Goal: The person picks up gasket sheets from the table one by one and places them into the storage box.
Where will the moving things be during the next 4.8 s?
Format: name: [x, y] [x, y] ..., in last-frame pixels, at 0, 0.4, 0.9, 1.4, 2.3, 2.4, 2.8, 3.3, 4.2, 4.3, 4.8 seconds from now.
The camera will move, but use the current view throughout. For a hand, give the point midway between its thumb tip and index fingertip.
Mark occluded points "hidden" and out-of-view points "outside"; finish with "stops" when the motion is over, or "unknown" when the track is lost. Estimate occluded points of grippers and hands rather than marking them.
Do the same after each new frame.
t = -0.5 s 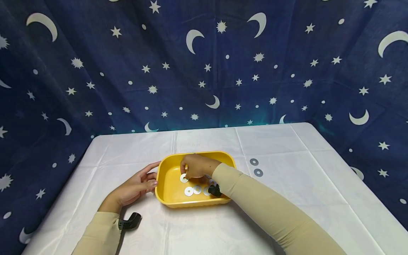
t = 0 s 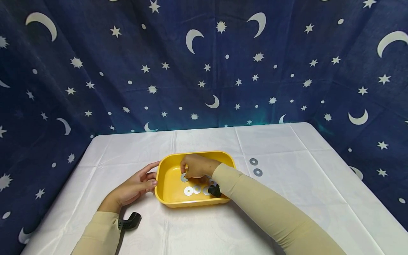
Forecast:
right hand: [186, 177] [187, 171] [196, 162] [214, 159] [236, 155] [238, 154] [247, 152] [253, 153] [255, 160] stops

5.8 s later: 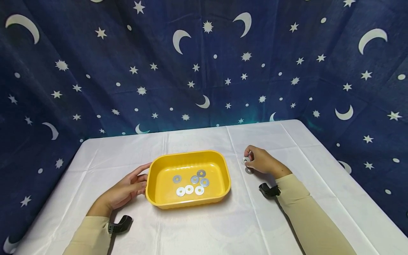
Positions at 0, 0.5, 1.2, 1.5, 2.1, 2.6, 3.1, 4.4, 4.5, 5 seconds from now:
gray metal washer: [246, 160] [245, 161] [242, 158] [239, 154] [228, 152] [213, 151] [197, 155] [183, 169] [183, 170] [184, 174]
right hand: [248, 161] [248, 159] [245, 155] [242, 152] [230, 151] [213, 151] [198, 155] [183, 168] [183, 169] [183, 174]

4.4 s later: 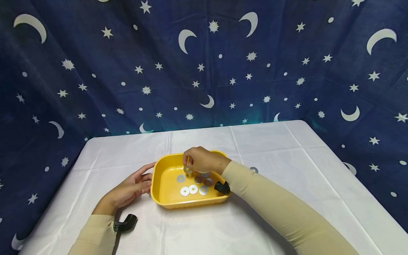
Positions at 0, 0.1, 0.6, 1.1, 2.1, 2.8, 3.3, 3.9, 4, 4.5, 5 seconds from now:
right hand: [188, 168] [188, 169] [187, 174] [191, 174] [194, 162] [220, 159] [236, 157] [249, 158] [250, 161] [255, 169] [256, 171]

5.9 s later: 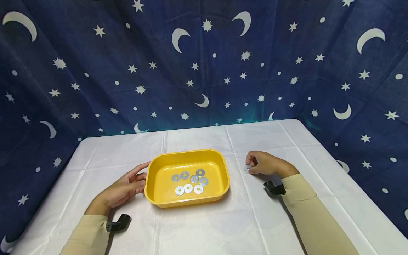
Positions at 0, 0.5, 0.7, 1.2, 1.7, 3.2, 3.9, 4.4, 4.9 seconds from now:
gray metal washer: [249, 169] [246, 170] [245, 170] [241, 165] [235, 163] [210, 163] [186, 161] [173, 170] [171, 181]
right hand: [250, 169] [249, 169] [248, 169] [243, 165] [236, 163] [210, 163] [186, 161] [172, 169] [171, 179]

